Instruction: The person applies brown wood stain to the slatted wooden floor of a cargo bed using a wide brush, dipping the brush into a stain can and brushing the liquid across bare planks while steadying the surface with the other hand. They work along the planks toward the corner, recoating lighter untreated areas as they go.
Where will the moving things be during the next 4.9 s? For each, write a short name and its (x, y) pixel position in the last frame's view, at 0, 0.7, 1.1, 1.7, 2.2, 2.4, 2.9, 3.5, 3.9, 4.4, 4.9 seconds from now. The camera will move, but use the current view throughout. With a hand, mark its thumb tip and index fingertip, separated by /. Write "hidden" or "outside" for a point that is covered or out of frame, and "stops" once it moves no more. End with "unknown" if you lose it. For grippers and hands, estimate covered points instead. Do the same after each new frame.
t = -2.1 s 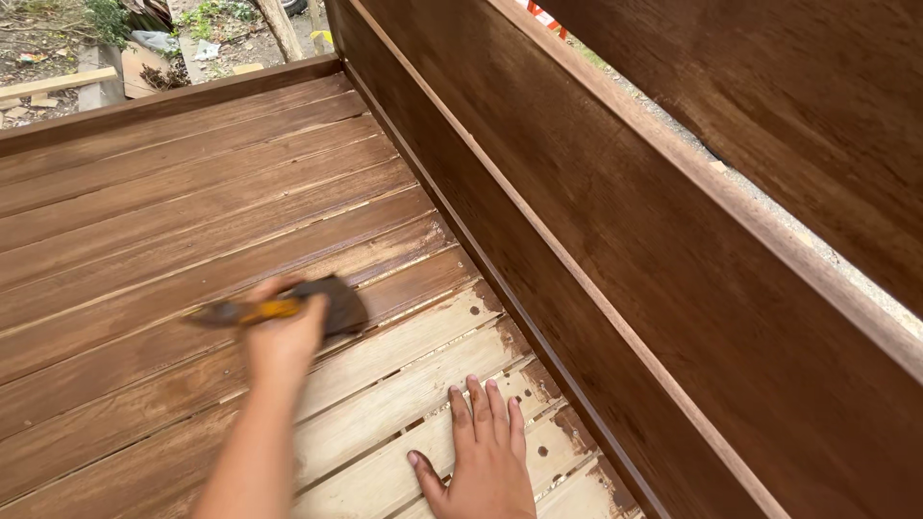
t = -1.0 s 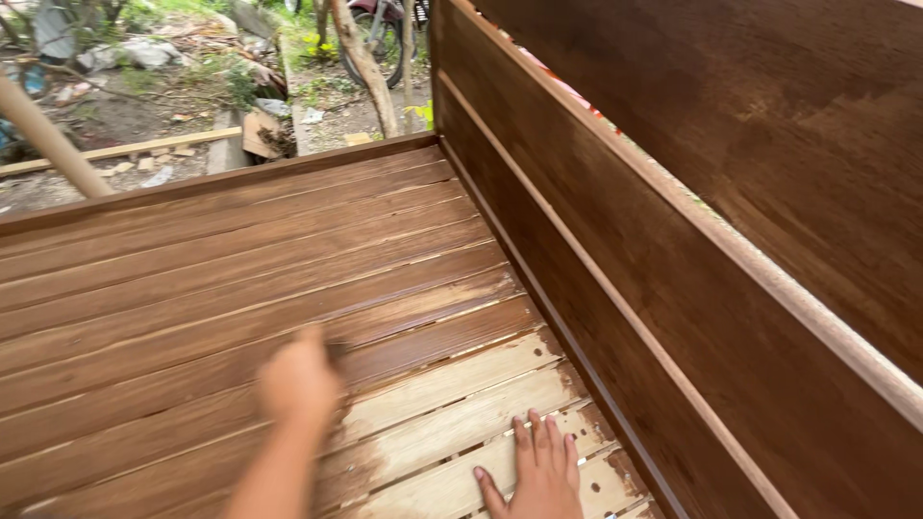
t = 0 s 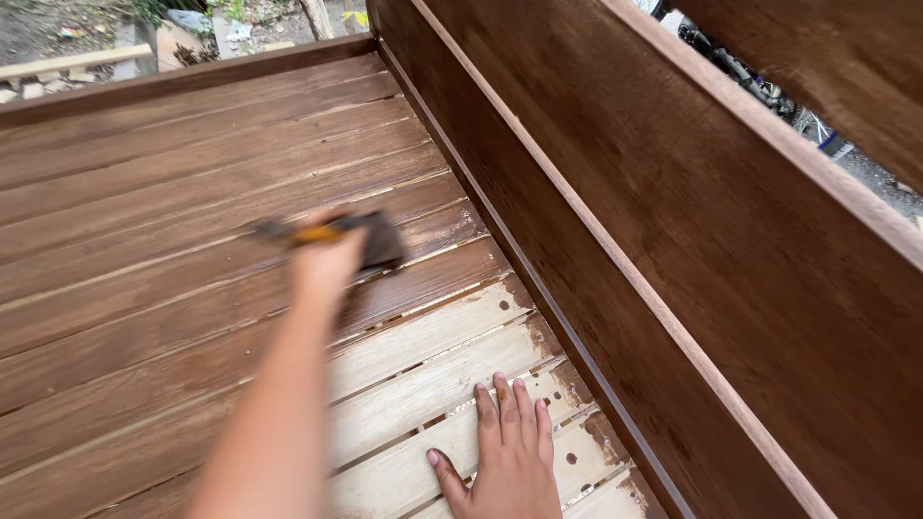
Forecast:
cloth-wrapped brush with yellow handle: (337, 234) (151, 307) (433, 203) (193, 312) outside outside (37, 400) (45, 447) outside outside (190, 320)
left hand: (362, 234)/(350, 220) (200, 295)/(183, 277) (439, 201)/(426, 193) (235, 291)/(209, 286) outside outside (49, 463)/(33, 402) (59, 495)/(75, 473) outside outside (153, 297)/(171, 285)
right hand: (436, 450)/(489, 380) (438, 442)/(489, 373) (437, 454)/(491, 387) (447, 411)/(491, 353) outside/(136, 428) outside outside outside outside/(82, 443) outside/(227, 397) (444, 393)/(472, 332)

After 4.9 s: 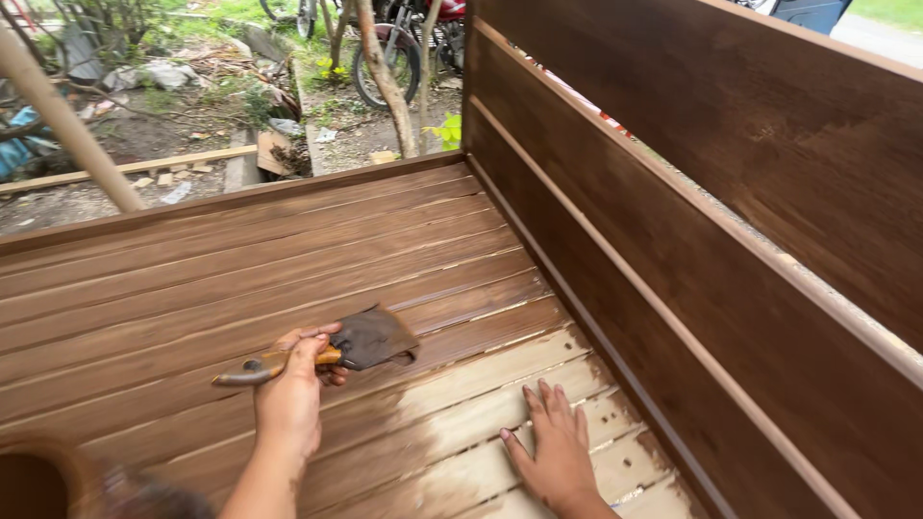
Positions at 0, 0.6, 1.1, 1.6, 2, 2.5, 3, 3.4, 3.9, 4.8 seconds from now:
cloth-wrapped brush with yellow handle: (332, 353) (431, 299) (417, 310) (415, 300) (498, 278) (506, 278) (486, 275) (501, 272) (499, 268) (496, 279)
left hand: (313, 334)/(322, 326) (428, 288)/(435, 288) (411, 296)/(413, 296) (418, 283)/(425, 284) (503, 271)/(502, 269) (513, 266)/(509, 260) (495, 269)/(489, 263) (513, 264)/(510, 259) (516, 262)/(510, 254) (515, 283)/(507, 270)
right hand: (507, 436)/(530, 386) (499, 449)/(534, 401) (491, 455)/(530, 406) (489, 453)/(527, 409) (488, 457)/(531, 411) (484, 459)/(527, 411) (484, 461)/(529, 415) stops

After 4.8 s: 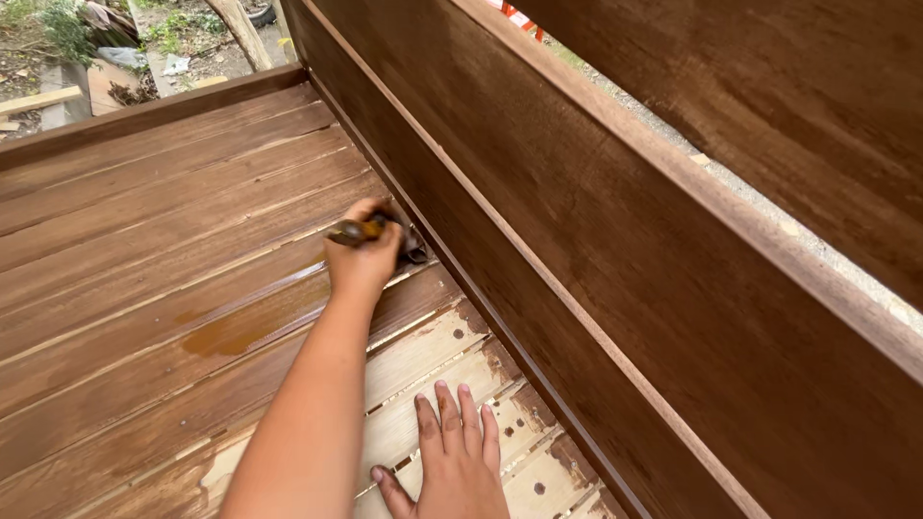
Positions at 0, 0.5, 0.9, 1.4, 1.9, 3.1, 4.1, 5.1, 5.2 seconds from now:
cloth-wrapped brush with yellow handle: (375, 231) (381, 255) (368, 226) (119, 331) (334, 234) (274, 232) (370, 261) (369, 293) (283, 340)
left hand: (400, 233)/(388, 218) (398, 250)/(390, 232) (383, 217)/(372, 207) (154, 323)/(147, 314) (341, 240)/(330, 219) (299, 220)/(287, 216) (393, 252)/(382, 237) (396, 283)/(383, 262) (315, 337)/(301, 313)
right hand: (380, 474)/(431, 399) (376, 472)/(429, 396) (383, 475)/(431, 400) (382, 457)/(427, 385) (381, 462)/(430, 391) (383, 469)/(435, 397) (393, 456)/(436, 382) stops

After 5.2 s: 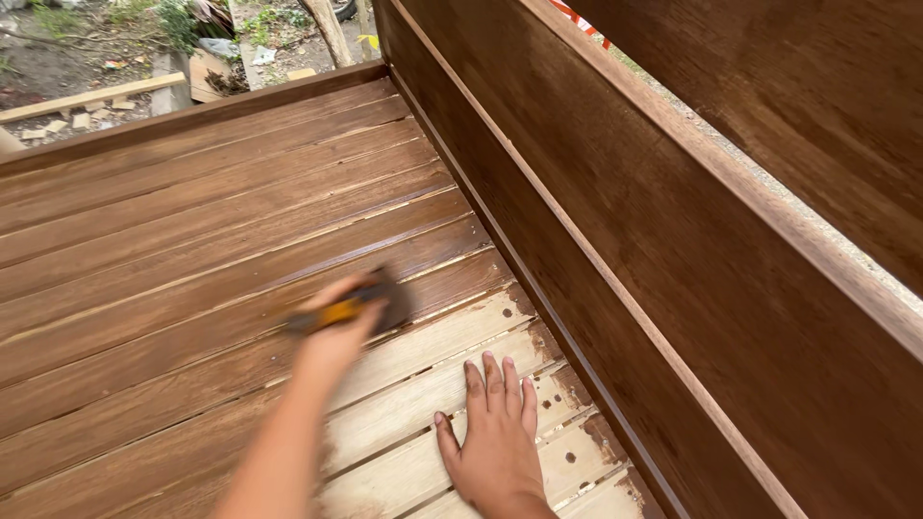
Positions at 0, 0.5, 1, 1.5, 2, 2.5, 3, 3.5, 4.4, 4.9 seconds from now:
cloth-wrapped brush with yellow handle: (350, 307) (312, 327) (407, 287) (471, 251) (486, 251) (465, 269) (468, 271) (173, 417) (218, 416) outside
left hand: (378, 308)/(367, 285) (342, 328)/(333, 307) (427, 285)/(417, 262) (492, 250)/(488, 228) (494, 250)/(490, 224) (480, 259)/(473, 237) (483, 267)/(476, 252) (217, 404)/(212, 384) (251, 395)/(231, 383) outside
right hand: (440, 416)/(474, 361) (457, 411)/(491, 346) (458, 423)/(490, 364) (457, 427)/(495, 371) (454, 431)/(492, 372) (454, 434)/(491, 376) (459, 428)/(496, 372) (463, 418)/(495, 360) (471, 390)/(488, 351) outside/(90, 455)

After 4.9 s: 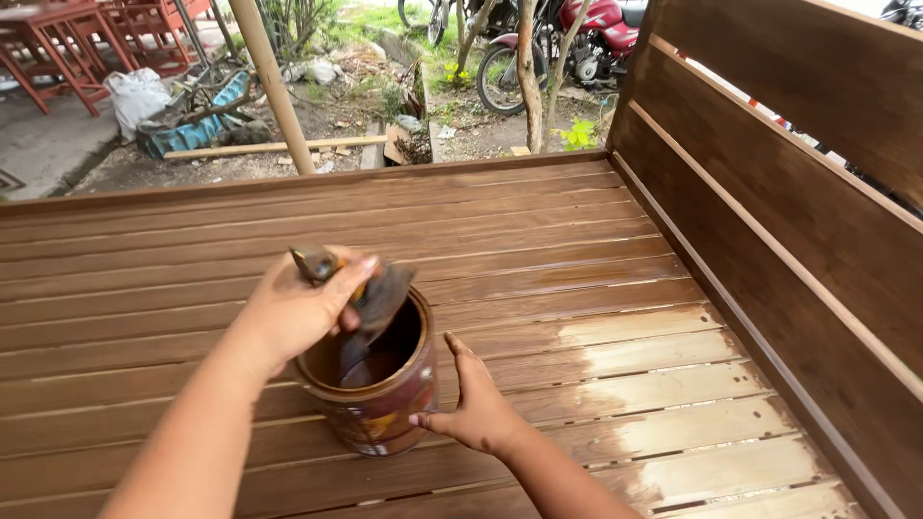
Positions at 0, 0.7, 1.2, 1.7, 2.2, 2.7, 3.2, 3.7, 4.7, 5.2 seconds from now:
cloth-wrapped brush with yellow handle: (355, 288) (429, 345) (399, 333) (349, 314) (336, 279) (561, 336) (609, 322) (489, 346) (512, 351) (503, 337)
open maroon stain can: (371, 371) (384, 351) (381, 355) (384, 371) stops
left hand: (371, 275)/(374, 283) (425, 367)/(433, 352) (422, 350)/(411, 349) (309, 287)/(325, 303) (284, 275)/(302, 281) (532, 320)/(539, 326) (626, 325)/(612, 311) (513, 347)/(507, 333) (532, 357)/(528, 338) (527, 344)/(524, 327)
right hand: (415, 420)/(454, 335) (409, 419)/(464, 345) (436, 409)/(480, 352) (476, 405)/(502, 351) (521, 415)/(532, 366) outside (717, 504)/(719, 466) (651, 416)/(694, 389) (664, 415)/(702, 389) (680, 448)/(741, 434)

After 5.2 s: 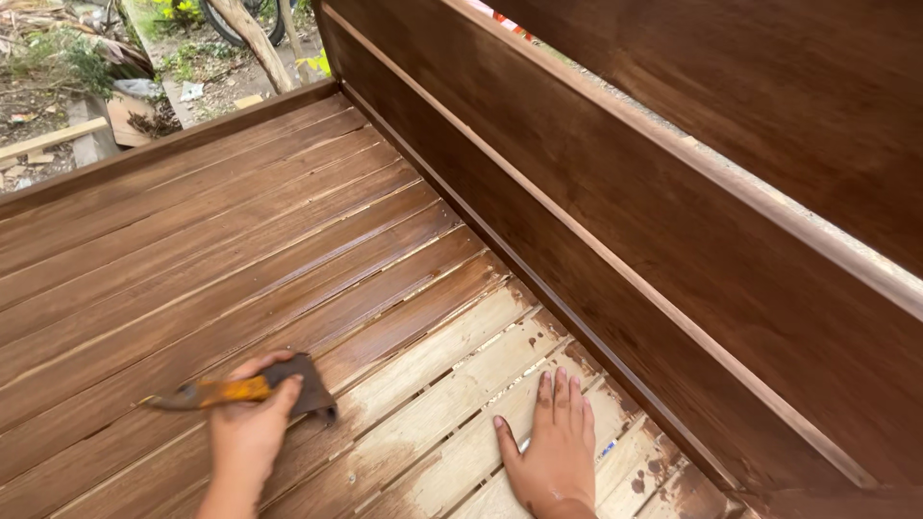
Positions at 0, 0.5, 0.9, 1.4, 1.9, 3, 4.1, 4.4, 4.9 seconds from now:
cloth-wrapped brush with yellow handle: (260, 388) (483, 266) (454, 287) (189, 452) (412, 307) (223, 390) (450, 249) (470, 246) (459, 271)
left hand: (297, 379)/(285, 358) (481, 278)/(486, 259) (467, 291)/(456, 271) (241, 434)/(224, 411) (440, 308)/(430, 287) (269, 378)/(250, 357) (465, 255)/(461, 234) (475, 249)/(470, 231) (485, 264)/(474, 243)
right hand: (499, 417)/(551, 368) (499, 421)/(553, 367) (504, 420)/(554, 368) (498, 416)/(548, 365) (500, 426)/(552, 372) (494, 421)/(549, 367) (491, 436)/(550, 389) stops

